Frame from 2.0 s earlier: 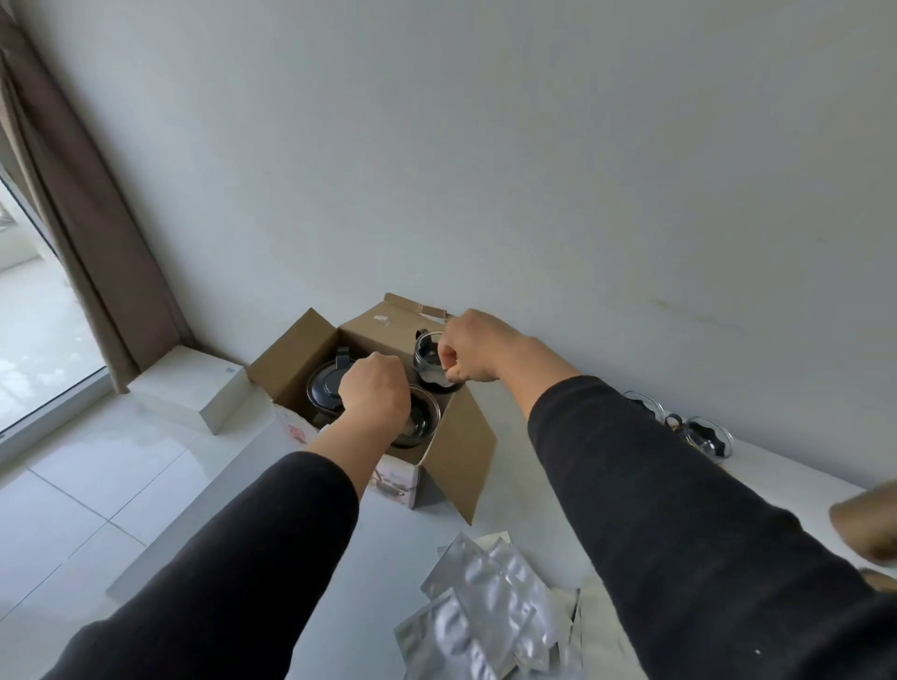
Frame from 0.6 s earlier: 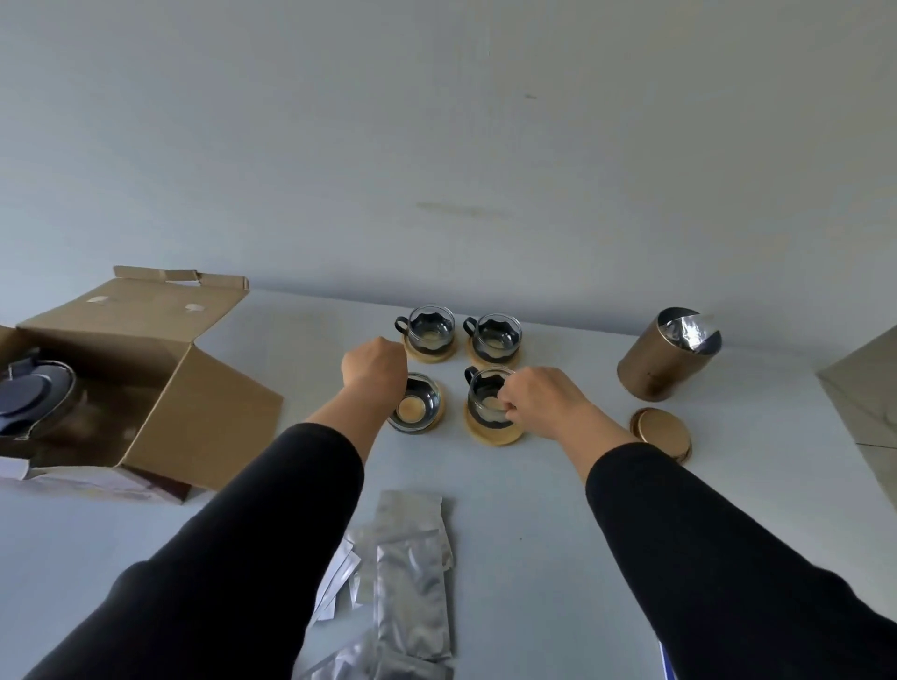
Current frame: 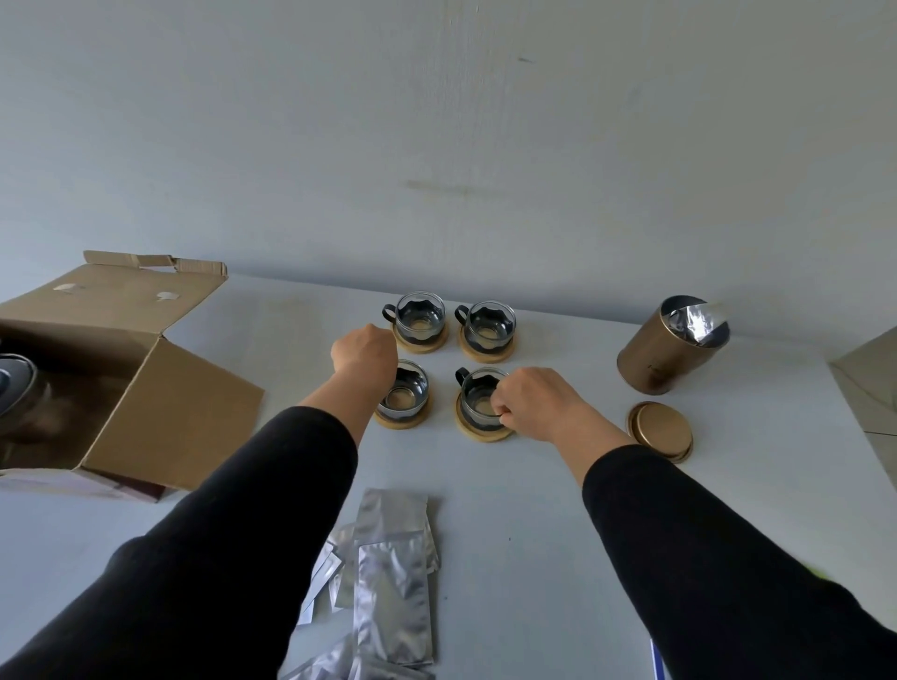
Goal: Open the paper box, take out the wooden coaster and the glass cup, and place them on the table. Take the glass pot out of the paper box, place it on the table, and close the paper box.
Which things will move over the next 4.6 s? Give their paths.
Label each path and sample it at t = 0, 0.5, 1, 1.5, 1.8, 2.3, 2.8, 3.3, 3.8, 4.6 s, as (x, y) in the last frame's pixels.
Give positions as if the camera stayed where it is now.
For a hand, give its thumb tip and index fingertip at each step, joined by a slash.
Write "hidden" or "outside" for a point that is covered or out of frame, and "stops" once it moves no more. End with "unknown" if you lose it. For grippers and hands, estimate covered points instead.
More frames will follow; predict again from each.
glass teapot with black lid: (14, 393) (14, 393) (14, 393) (14, 393) (14, 393) outside (11, 393) (5, 380) outside (265, 317)
left hand: (366, 357)/(376, 361) (370, 357)/(372, 361) (328, 325)/(313, 337) outside outside outside outside/(17, 330) outside/(12, 315) outside (232, 250)/(262, 251)
right hand: (507, 398)/(505, 407) (505, 407)/(500, 409) (444, 359)/(444, 347) (96, 354)/(123, 327) outside outside/(17, 348) outside/(26, 345) outside/(9, 338) outside (241, 339)/(279, 268)

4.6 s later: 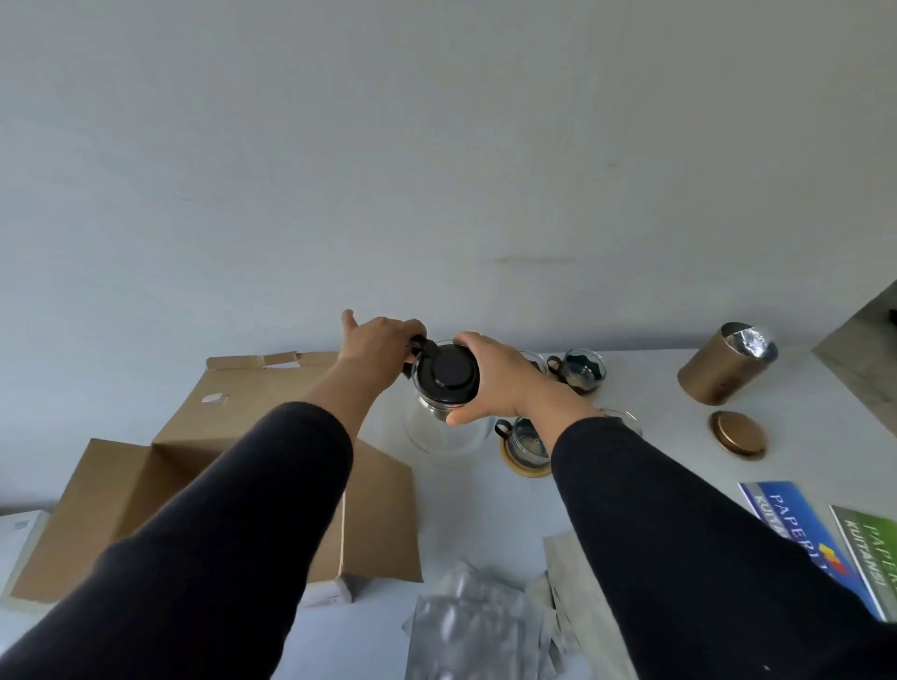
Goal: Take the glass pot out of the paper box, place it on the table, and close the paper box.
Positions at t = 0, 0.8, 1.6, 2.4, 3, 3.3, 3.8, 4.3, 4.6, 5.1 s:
red cardboard tea set box: (224, 484) (224, 484) (224, 484) (274, 501) (270, 511) (270, 504) (271, 499) (281, 501) (274, 496) (264, 503)
left hand: (396, 340)/(416, 337) (410, 354)/(428, 349) (383, 360)/(406, 334) (86, 554)/(83, 476) (65, 571)/(83, 505) (173, 579)/(150, 516) (115, 518)/(143, 496) (193, 409)/(150, 396) (96, 354)/(148, 372) (27, 459)/(102, 457)
right hand: (446, 419)/(450, 350) (453, 427)/(460, 357) (468, 418)/(475, 326) (347, 547)/(370, 530) (395, 557)/(447, 549) (341, 544)/(356, 528) (266, 523)/(299, 504) (347, 374)/(344, 403) (361, 340)/(336, 368) (333, 428)/(323, 455)

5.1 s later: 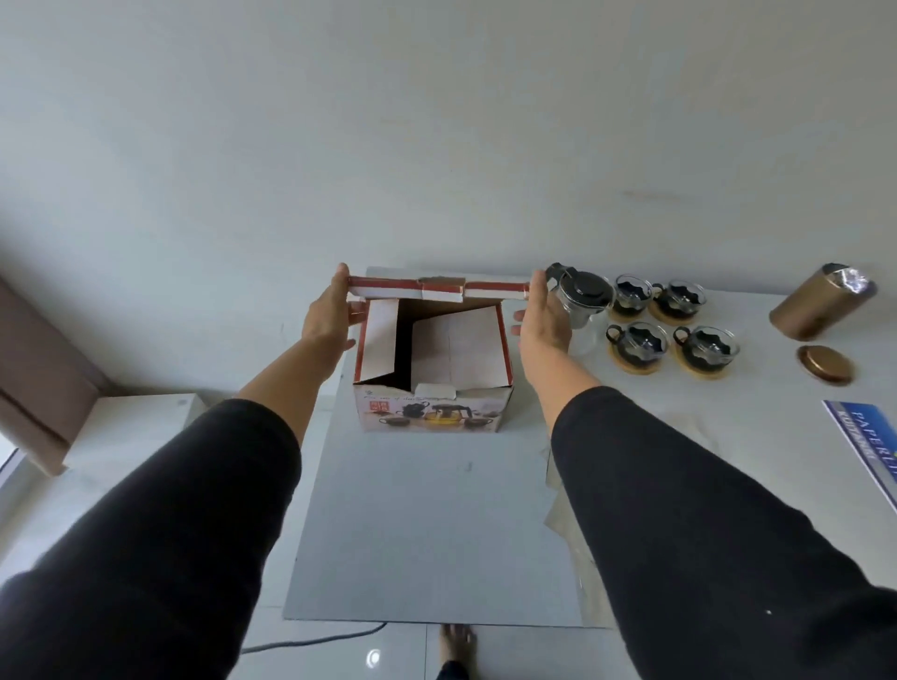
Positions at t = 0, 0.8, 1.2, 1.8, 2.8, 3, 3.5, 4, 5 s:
left hand: (345, 268)/(363, 288) (376, 366)/(376, 349) (369, 353)/(370, 345) (372, 338)/(368, 337) (375, 356)/(371, 353) (375, 357)/(372, 353) (394, 361)/(391, 346) (394, 368)/(388, 347) (395, 353)/(367, 341)
right hand: (538, 271)/(514, 300) (510, 381)/(520, 371) (454, 390)/(456, 398) (441, 384)/(459, 376) (457, 393)/(457, 396) (456, 390)/(455, 394) (462, 386)/(463, 387) (462, 383)/(457, 382) (491, 346)/(524, 338)

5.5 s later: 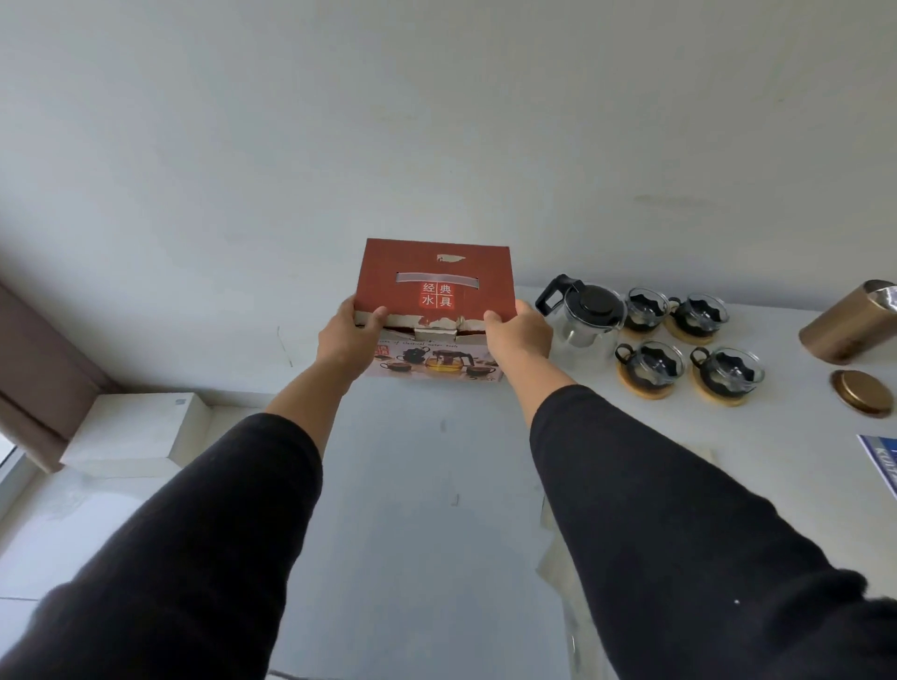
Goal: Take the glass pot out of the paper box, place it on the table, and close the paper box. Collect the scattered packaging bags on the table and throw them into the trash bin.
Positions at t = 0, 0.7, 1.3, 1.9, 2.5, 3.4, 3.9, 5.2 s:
bunch of silver foil bags: (563, 540) (563, 540) (563, 540) (563, 540) (563, 540) (615, 507) (611, 504) (613, 489)
left hand: (380, 303)/(365, 297) (382, 284)/(367, 277) (359, 273)/(332, 276) (571, 437)/(510, 420) (660, 672)/(586, 518) (648, 612)/(592, 504) (656, 611)/(619, 493) (654, 590)/(623, 485)
right hand: (497, 309)/(503, 306) (479, 291)/(486, 290) (499, 285)/(532, 278) (680, 429)/(698, 412) (697, 579)/(754, 518) (703, 590)/(697, 496) (693, 570)/(676, 471) (671, 507)/(694, 474)

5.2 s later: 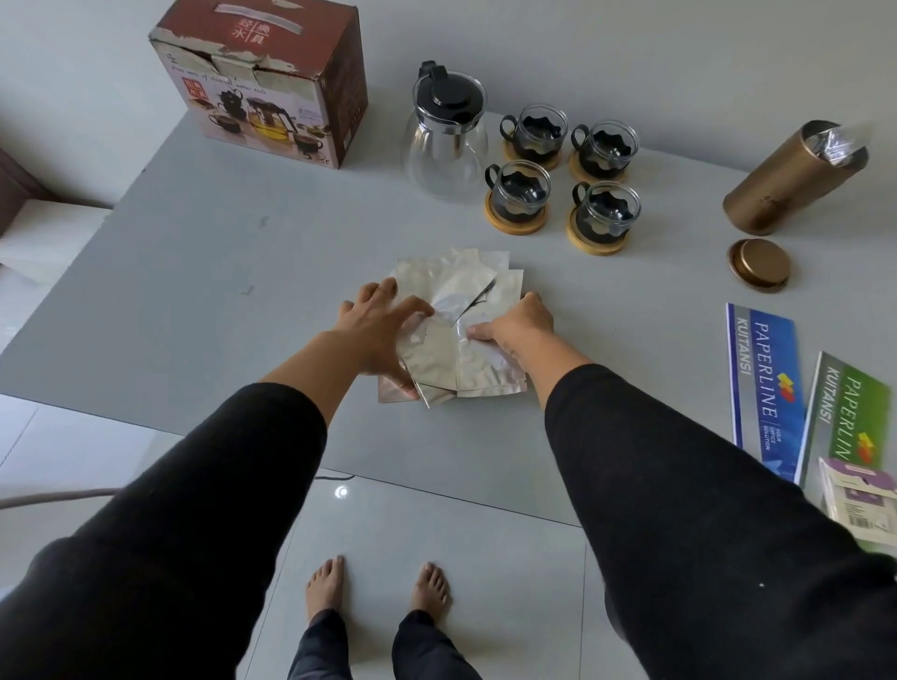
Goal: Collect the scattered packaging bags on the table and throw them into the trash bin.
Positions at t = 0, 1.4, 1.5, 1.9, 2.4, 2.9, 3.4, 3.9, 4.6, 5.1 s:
bunch of silver foil bags: (451, 325) (447, 327) (444, 328) (443, 326) (455, 325) (484, 302) (709, 454) outside outside (733, 663)
left hand: (420, 398)/(432, 305) (441, 344)/(400, 299) (441, 348)/(399, 299) (435, 349)/(403, 303) (440, 353)/(415, 295) (463, 341)/(422, 277) (690, 503)/(653, 384) outside (774, 669)/(764, 669) (778, 639)/(750, 615)
right hand: (466, 328)/(517, 308) (455, 333)/(477, 325) (460, 333)/(481, 321) (456, 335)/(467, 323) (456, 345)/(472, 337) (487, 324)/(508, 312) (732, 492)/(763, 484) outside outside outside

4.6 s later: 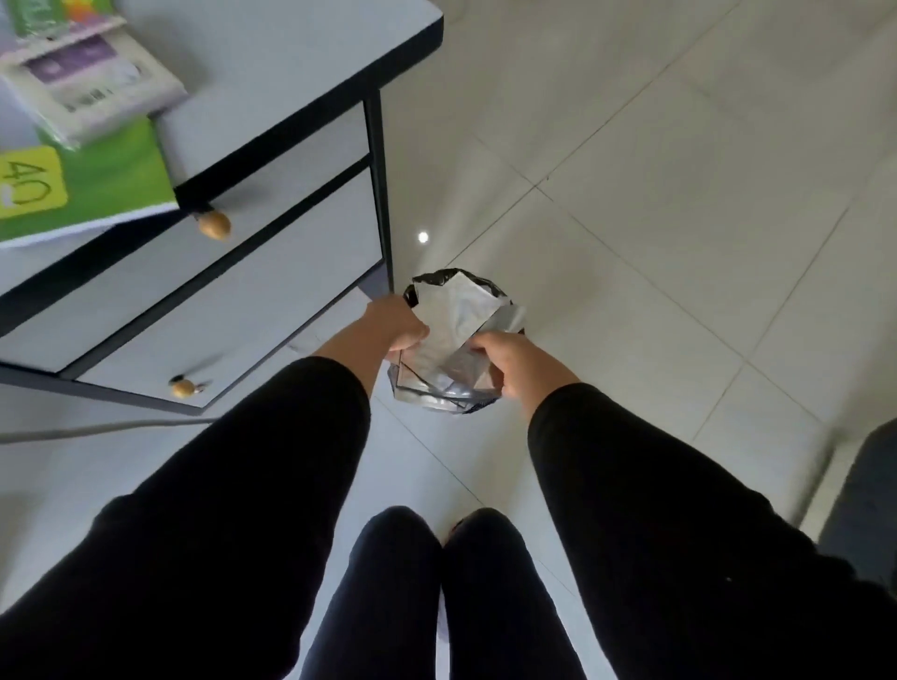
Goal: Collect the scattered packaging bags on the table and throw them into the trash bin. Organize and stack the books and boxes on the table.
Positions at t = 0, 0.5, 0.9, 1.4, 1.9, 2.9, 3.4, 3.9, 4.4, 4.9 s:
green receipt book: (77, 154) (77, 154) (77, 154) (77, 154) (77, 154) outside outside (55, 110) outside outside
small white and purple packet: (91, 81) (91, 81) (91, 81) (91, 81) (80, 87) outside outside (29, 89) outside outside
left hand: (422, 331)/(413, 342) (433, 299)/(421, 304) (436, 240)/(423, 253) outside outside outside outside outside outside outside
right hand: (466, 347)/(477, 359) (477, 318)/(481, 331) (512, 235)/(509, 253) outside outside/(131, 42) outside outside outside/(20, 52) outside outside

